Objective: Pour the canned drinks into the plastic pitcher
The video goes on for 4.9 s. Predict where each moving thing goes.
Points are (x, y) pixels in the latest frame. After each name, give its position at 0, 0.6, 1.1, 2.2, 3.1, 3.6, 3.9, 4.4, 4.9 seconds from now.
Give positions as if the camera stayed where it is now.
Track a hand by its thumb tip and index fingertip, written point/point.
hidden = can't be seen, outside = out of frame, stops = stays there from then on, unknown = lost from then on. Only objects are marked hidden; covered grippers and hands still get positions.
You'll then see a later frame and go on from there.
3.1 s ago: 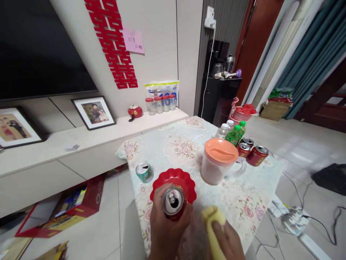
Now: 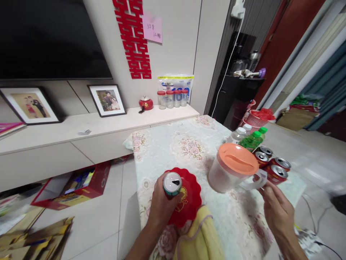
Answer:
green drink can: (172, 185) (178, 185) (179, 184) stops
plastic pitcher with orange lid: (232, 168) (231, 169) (218, 180) (200, 179) (198, 180) (198, 179) (197, 179) stops
left hand: (179, 191)/(168, 174) (182, 192)/(174, 176) stops

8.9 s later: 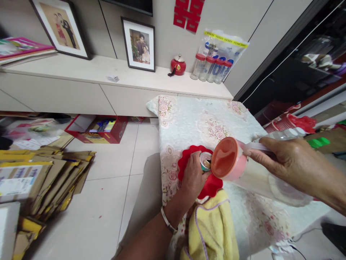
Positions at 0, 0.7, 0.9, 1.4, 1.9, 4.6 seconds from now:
plastic pitcher with orange lid: hidden (255, 171) (254, 171) (255, 171) (255, 171) (264, 151)

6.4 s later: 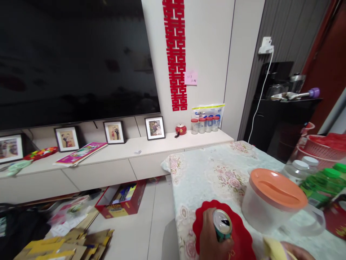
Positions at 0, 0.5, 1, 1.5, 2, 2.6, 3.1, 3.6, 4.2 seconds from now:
green drink can: (222, 225) (218, 223) (219, 222) (220, 221) (220, 222) (220, 222) (220, 221) (217, 219) (223, 222)
yellow cloth: hidden outside (233, 250) outside outside outside outside outside outside
left hand: (227, 243)/(217, 210) (229, 229)/(221, 210) unknown

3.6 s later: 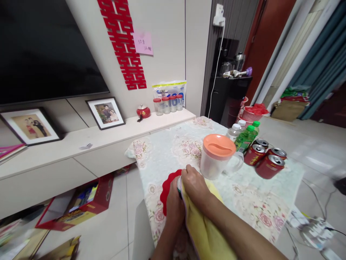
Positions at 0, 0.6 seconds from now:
yellow cloth: (205, 225) (214, 225)
left hand: (185, 187)/(183, 177) (191, 190)/(183, 178)
right hand: (188, 178)/(183, 180) (203, 179)/(199, 178)

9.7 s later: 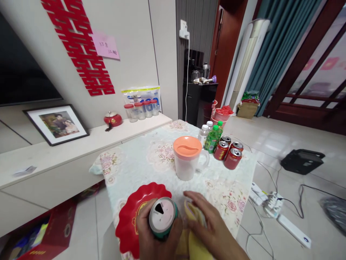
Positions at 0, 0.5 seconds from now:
green drink can: (163, 218) (206, 197)
left hand: (170, 212)/(155, 201) (174, 211)/(161, 192)
right hand: (186, 218)/(183, 195) (199, 212)/(206, 179)

